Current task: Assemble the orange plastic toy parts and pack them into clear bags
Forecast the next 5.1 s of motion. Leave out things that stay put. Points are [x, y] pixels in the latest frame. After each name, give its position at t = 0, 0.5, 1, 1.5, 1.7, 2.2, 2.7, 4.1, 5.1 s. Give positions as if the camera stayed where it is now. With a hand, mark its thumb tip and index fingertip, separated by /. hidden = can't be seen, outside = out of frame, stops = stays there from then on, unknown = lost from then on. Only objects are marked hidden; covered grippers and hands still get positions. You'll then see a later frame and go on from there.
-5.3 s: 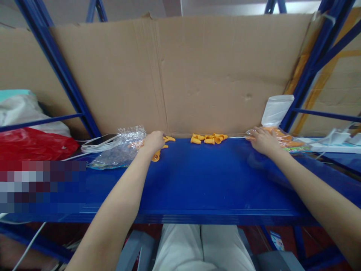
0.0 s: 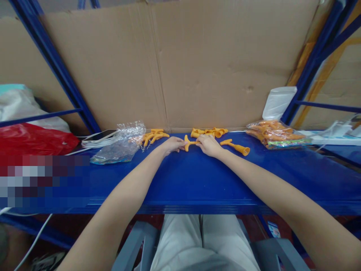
orange bell-shaped plastic sleeve: hidden hidden [211, 135] [211, 131] [211, 130] [212, 136] [210, 138] [204, 139] [203, 139]
left hand: [190, 143]/[188, 145] [188, 143]/[186, 142] [185, 141]/[185, 140] [183, 141]/[184, 140] [182, 140]/[183, 139] [182, 141]/[182, 139] [184, 141]/[183, 140] [187, 141]/[186, 140] [185, 140]/[187, 138]
right hand: [197, 144]/[196, 143] [217, 135]/[212, 131] [213, 139]/[210, 133] [212, 133]/[213, 128] [213, 134]/[213, 127] [216, 140]/[211, 132] [215, 142]/[210, 134] [208, 141]/[207, 137] [205, 139]/[206, 138]

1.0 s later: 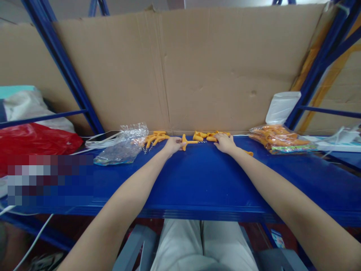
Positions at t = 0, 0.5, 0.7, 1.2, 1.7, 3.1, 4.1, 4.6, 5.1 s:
orange bell-shaped plastic sleeve: [213, 138] [213, 134] [213, 133] [214, 139] [212, 141] [207, 142] [205, 142] [208, 141] [211, 140]
right hand: [215, 142]/[213, 136] [215, 136]/[215, 131] [216, 137]/[216, 131] [218, 143]/[214, 136] [217, 145]/[213, 137] [210, 144]/[209, 140] [207, 143]/[209, 141] [209, 140]/[213, 145] [216, 130]/[214, 147]

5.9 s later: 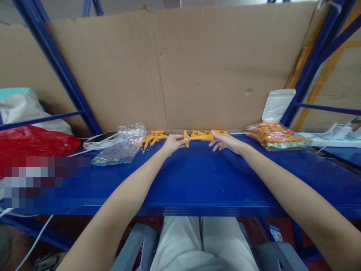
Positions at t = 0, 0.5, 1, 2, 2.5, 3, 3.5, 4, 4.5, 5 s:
right hand: [209, 131]/[210, 140] [209, 131]/[211, 142] [210, 133]/[212, 141] [206, 144]/[205, 134] [209, 142]/[208, 138] [209, 142]/[210, 144] [207, 141]/[205, 134] [208, 141]/[209, 143] [208, 137]/[211, 145] [209, 134]/[212, 142]

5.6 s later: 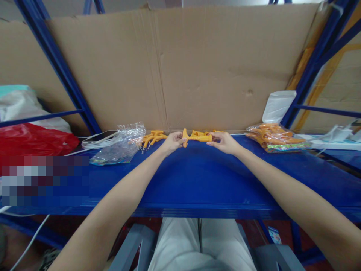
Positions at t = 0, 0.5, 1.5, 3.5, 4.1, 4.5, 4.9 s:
assembled orange corkscrew: hidden hidden [236, 151] [227, 150] stops
orange T-handle with metal spiral: [188, 138] [188, 137] [193, 146] [205, 145] stops
orange bell-shaped plastic sleeve: [205, 139] [206, 138] [197, 157] [209, 153] stops
orange T-handle with metal spiral: hidden hidden hidden [164, 136] [173, 135] [179, 143] [178, 142]
orange bell-shaped plastic sleeve: hidden hidden hidden hidden [224, 134] [221, 133] [216, 135]
left hand: [187, 139]/[186, 138] [189, 137]/[187, 137] [194, 143]/[192, 144] [167, 135]/[163, 133] [172, 131]/[174, 136] [177, 141]/[177, 139] [177, 143]/[177, 140]
right hand: [207, 143]/[206, 142] [208, 144]/[208, 143] [228, 150]/[235, 151] [226, 136]/[227, 141] [226, 137]/[226, 142] [224, 134]/[220, 132] [213, 139]/[214, 136]

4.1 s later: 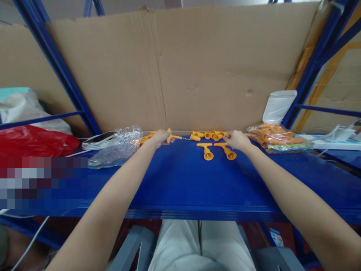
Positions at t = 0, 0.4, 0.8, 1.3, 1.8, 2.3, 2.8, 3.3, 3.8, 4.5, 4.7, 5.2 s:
orange T-handle with metal spiral: [173, 136] [179, 144] [178, 143] [181, 141] [184, 141] [184, 141] [186, 141] stops
orange bell-shaped plastic sleeve: [224, 135] [221, 134] [215, 136] [216, 135] [211, 136] [209, 138] [204, 139] stops
left hand: [171, 132]/[174, 137] [177, 142]/[177, 140] [177, 143]/[177, 141] [179, 141]/[178, 139] [182, 142]/[181, 140] [183, 142]/[181, 139] [187, 142]/[185, 139] stops
right hand: [225, 137]/[226, 142] [224, 135]/[220, 132] [213, 140]/[214, 136] [219, 139]/[220, 133] [214, 137]/[213, 132] [212, 138]/[212, 133] [208, 138]/[208, 134] [207, 139]/[207, 134] [207, 139]/[207, 133] [206, 138]/[207, 137] [206, 136]/[208, 139] [207, 130]/[210, 140]

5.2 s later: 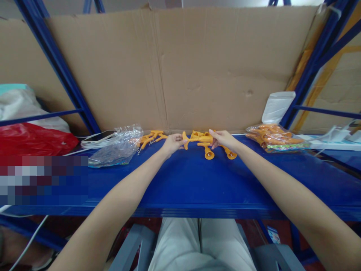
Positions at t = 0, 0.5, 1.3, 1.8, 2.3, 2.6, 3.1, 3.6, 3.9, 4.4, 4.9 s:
right hand: [208, 129]/[211, 139] [206, 136]/[210, 142] [207, 137]/[208, 140] [209, 130]/[208, 137] [206, 142]/[204, 135] [207, 142]/[208, 141] [208, 139]/[212, 146] [206, 140]/[206, 141] [207, 135]/[210, 143] [205, 141]/[204, 136] [207, 141]/[212, 145]

